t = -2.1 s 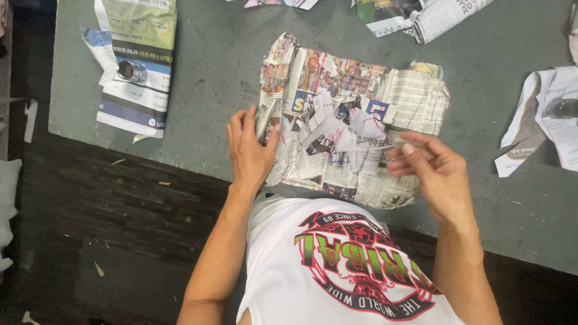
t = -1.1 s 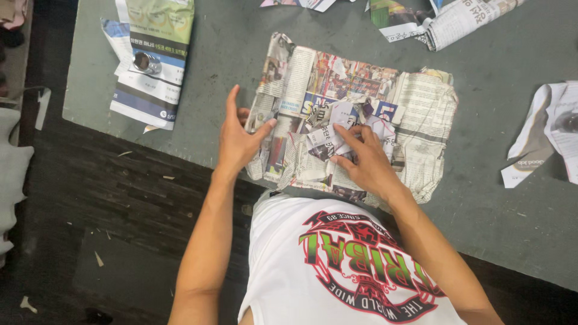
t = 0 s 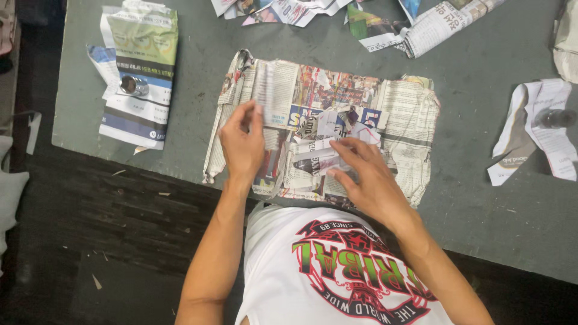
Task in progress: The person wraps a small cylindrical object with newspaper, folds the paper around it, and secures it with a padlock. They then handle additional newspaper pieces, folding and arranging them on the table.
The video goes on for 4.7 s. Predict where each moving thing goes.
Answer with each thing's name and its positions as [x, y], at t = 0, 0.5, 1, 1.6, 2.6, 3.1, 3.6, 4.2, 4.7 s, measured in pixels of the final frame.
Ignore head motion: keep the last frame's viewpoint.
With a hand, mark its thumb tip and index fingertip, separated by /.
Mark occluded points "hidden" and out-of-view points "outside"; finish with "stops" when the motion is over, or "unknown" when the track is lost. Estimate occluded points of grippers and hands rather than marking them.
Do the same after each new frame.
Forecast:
large newspaper wrapping sheet: [323, 129] [323, 129] [323, 129] [323, 129] [334, 133] [327, 141] [317, 133] [308, 126] [302, 139]
white paper piece with red writing: [321, 153] [335, 140] [346, 143] [334, 153] [343, 158] [343, 158] hidden hidden hidden
left hand: [258, 111]/[254, 105] [320, 146]/[322, 148] [335, 162]/[333, 137] [312, 141]/[310, 135] [245, 127]/[232, 123] [288, 139]/[271, 123] [306, 148]/[277, 111] [294, 137]/[313, 120] [305, 172]/[296, 156]
right hand: [332, 174]/[333, 142] [343, 147]/[345, 154] [353, 156]/[349, 132] [354, 143]/[353, 135] [422, 154]/[442, 137] [369, 162]/[378, 144] [309, 169]/[309, 141] [356, 165]/[330, 146] [319, 164]/[321, 152]

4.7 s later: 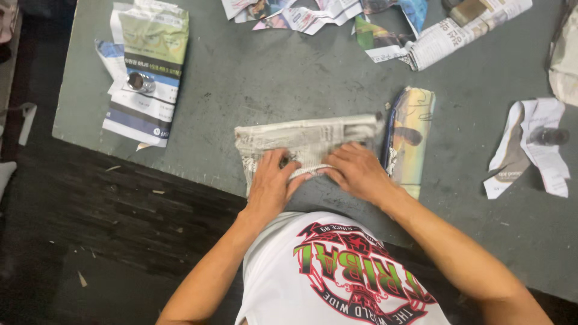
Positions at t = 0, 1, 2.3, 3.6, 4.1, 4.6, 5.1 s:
large newspaper wrapping sheet: [307, 146] [307, 136] [331, 151] hidden hidden [292, 102] [312, 110]
long-shackle padlock: hidden hidden hidden outside outside [509, 205] [340, 146]
left hand: [307, 180]/[299, 163] [300, 149]/[292, 131] [304, 144]/[293, 149] unknown
right hand: [321, 172]/[324, 160] [324, 151]/[325, 135] [337, 158]/[341, 130] outside outside outside [328, 159]/[332, 125]

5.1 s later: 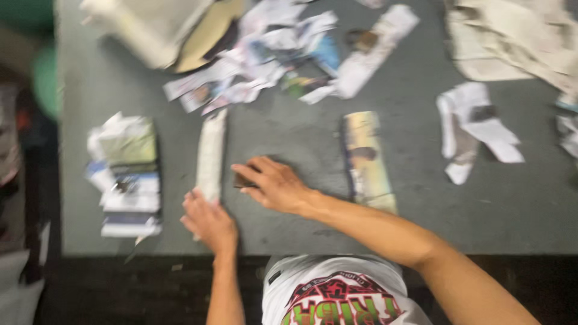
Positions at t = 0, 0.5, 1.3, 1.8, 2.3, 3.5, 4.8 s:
large newspaper wrapping sheet: [211, 162] [189, 162] [268, 151] stops
long-shackle padlock: [244, 181] [210, 169] stops
yellow and blue newspaper bundle: [368, 162] [368, 162] [339, 156] [349, 164] [340, 167] [330, 170] [301, 180]
wide cut newspaper panel: hidden hidden hidden hidden [355, 151] [379, 153] [358, 161]
left hand: [215, 203]/[195, 191] [213, 203]/[181, 197] [343, 181]/[326, 162] [327, 188]/[314, 166] [314, 195]/[301, 169] [298, 197]/[284, 177] [358, 182]/[352, 178]
right hand: [246, 193]/[236, 166] [240, 189]/[231, 169] [351, 197]/[363, 161] [390, 184]/[404, 149] [381, 186]/[378, 175] [394, 171]/[394, 166] [380, 184]/[367, 175]

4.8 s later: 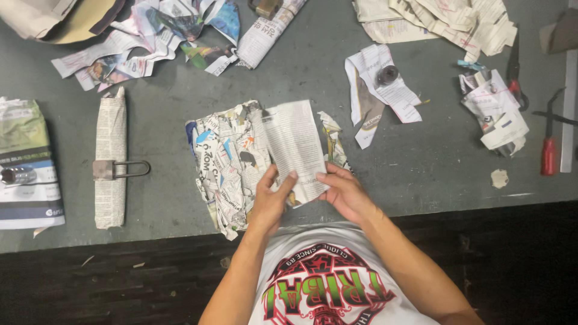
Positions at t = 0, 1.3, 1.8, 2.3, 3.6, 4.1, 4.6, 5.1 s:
wide cut newspaper panel: [295, 152] [283, 151] [245, 139] [252, 137] stops
long newspaper strip with yellow patch: [332, 140] hidden [330, 147] [312, 163] [291, 164] [313, 144] [332, 160] [353, 148]
left hand: [296, 175]/[293, 169] [233, 180]/[228, 167] [222, 175]/[207, 161] [312, 173]/[310, 161] [267, 164]/[268, 161] [261, 168]/[259, 159] [254, 191]/[248, 169] [237, 187]/[232, 168]
right hand: [320, 175]/[310, 166] [343, 161]/[337, 149] [331, 174]/[342, 153] [327, 178]/[325, 161] [314, 175]/[309, 177] [352, 147]/[344, 150] [393, 136]/[392, 143] [398, 135]/[397, 137]

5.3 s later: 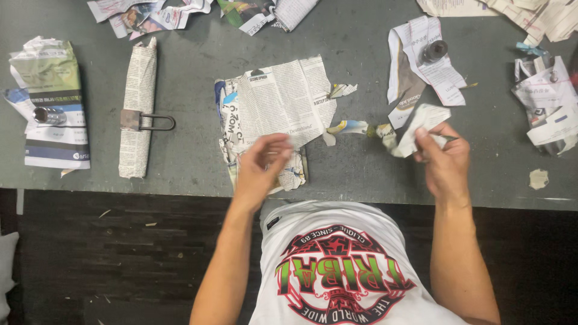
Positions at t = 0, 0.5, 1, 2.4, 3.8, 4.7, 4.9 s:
long newspaper strip with yellow patch: [384, 133] [368, 146] [343, 153] [353, 137] [334, 137] [291, 118] [276, 100]
left hand: [290, 154]/[287, 138] [371, 147]/[362, 127] [345, 138]/[342, 132] [296, 145]/[302, 127] [270, 120]/[260, 98] [197, 96]/[180, 74] [197, 105]/[177, 84]
right hand: [420, 130]/[420, 128] [366, 154]/[372, 152] [357, 168]/[348, 159] [383, 152]/[377, 145] [360, 169]/[356, 164] [372, 169]/[367, 160] [376, 164]/[372, 158]

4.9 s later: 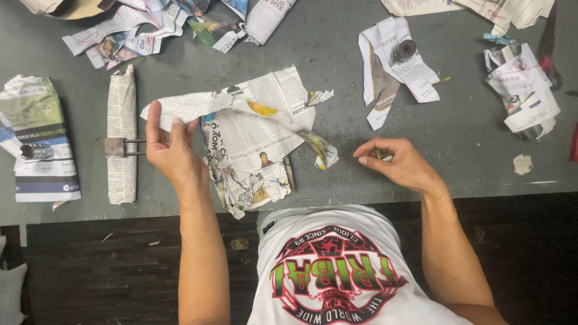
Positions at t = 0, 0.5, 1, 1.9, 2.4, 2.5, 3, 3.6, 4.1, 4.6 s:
narrow newspaper strip: [379, 155] [361, 145] [334, 157] [333, 162] [342, 164] [342, 162] [353, 160] [341, 154] [352, 141] [340, 130]
left hand: [179, 119]/[158, 102] [217, 141]/[187, 122] [340, 170]/[331, 144] [331, 171]/[333, 179] [332, 173]/[326, 168] [329, 170]/[325, 166] [330, 180]/[340, 174] [336, 173]/[330, 168] [308, 169]/[310, 160] [282, 165]/[288, 149]
right hand: [361, 161]/[357, 156] [358, 143]/[355, 120] [336, 152]/[336, 146] [334, 176]/[329, 153] [344, 160]/[351, 158] [348, 155]/[352, 155] [367, 142]/[368, 134] [350, 145]/[349, 136] [381, 115]/[383, 113] [386, 113]/[394, 111]

